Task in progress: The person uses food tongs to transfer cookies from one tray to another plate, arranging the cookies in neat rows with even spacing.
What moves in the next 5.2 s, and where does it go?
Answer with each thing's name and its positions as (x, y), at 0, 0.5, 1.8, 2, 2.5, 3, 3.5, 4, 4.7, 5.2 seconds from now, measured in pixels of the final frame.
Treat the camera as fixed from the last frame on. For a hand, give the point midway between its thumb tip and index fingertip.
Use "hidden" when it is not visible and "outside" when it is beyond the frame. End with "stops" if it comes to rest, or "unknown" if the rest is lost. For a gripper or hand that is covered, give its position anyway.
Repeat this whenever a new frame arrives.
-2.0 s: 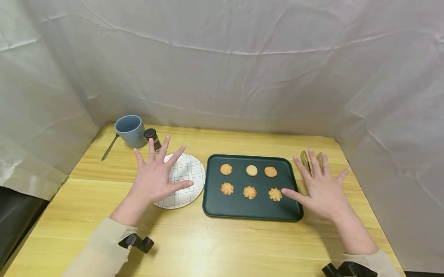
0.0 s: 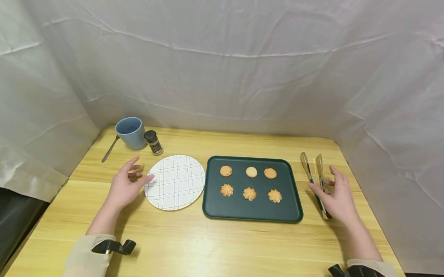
metal food tongs: (318, 183) (317, 183) (318, 171) (312, 171) (301, 176) (294, 179) (294, 181) (292, 180) (293, 179) (288, 175)
round orange cookie: (271, 173) (271, 173) (271, 173) (271, 173) (271, 173) (271, 173) (271, 173) (269, 173) (269, 171) (262, 166)
left hand: (147, 165) (149, 170) (152, 173) stops
right hand: (323, 174) (320, 175) (315, 171) (309, 171) (300, 175) (293, 180) (291, 181) (289, 181) (290, 179) (284, 176)

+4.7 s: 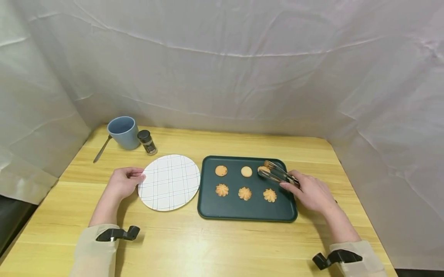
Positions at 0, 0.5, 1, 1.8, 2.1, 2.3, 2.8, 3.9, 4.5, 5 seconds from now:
metal food tongs: (288, 179) (283, 175) (272, 172) (250, 170) (240, 172) (235, 172) (221, 171) (211, 175) (214, 175) (229, 175)
round orange cookie: (264, 171) (257, 166) (247, 164) (223, 165) (214, 167) (209, 170) (196, 169) (189, 173) stops
right hand: (285, 179) (279, 175) (269, 173) (245, 172) (236, 174) (230, 174) (218, 171) (207, 174) (213, 176) (228, 176)

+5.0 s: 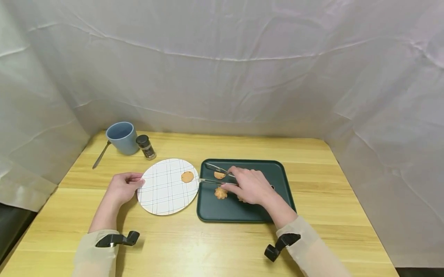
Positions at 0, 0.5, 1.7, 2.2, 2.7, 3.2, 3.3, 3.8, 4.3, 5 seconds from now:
metal food tongs: (228, 177) (247, 174) (267, 177) (268, 177) (268, 175) (263, 173) (261, 172) (252, 169) (242, 169) (226, 171)
round pale cookie: (245, 174) (245, 174) (245, 174) (246, 172) (244, 171) (239, 168) (236, 168) (228, 166) (216, 167) (201, 169)
right hand: (227, 179) (244, 176) (264, 177) (266, 177) (265, 177) (259, 175) (258, 174) (249, 172) (238, 171) (222, 172)

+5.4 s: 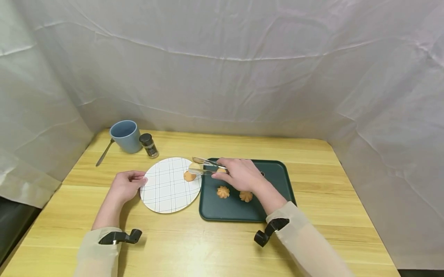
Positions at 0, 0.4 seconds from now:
metal food tongs: (219, 168) (207, 171)
round pale cookie: (194, 167) (183, 171)
right hand: (215, 170) (204, 171)

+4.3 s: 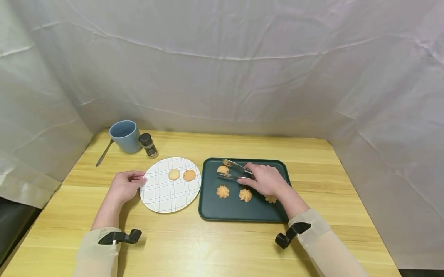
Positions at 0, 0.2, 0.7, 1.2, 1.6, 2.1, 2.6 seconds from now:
metal food tongs: (246, 174) (246, 174) (245, 173) (245, 173) (246, 172) (244, 171) (232, 166)
round orange cookie with dark specks: (223, 170) (223, 170) (223, 169) (222, 168) (223, 169) (219, 171) (207, 167)
right hand: (243, 174) (243, 173) (242, 173) (242, 173) (243, 173) (241, 173) (228, 169)

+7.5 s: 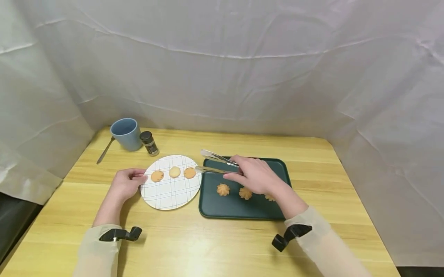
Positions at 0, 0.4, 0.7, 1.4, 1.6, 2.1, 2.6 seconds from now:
metal food tongs: (231, 168) (246, 181) (250, 186) (249, 191) stops
right hand: (228, 168) (243, 182) (247, 187) (247, 192) stops

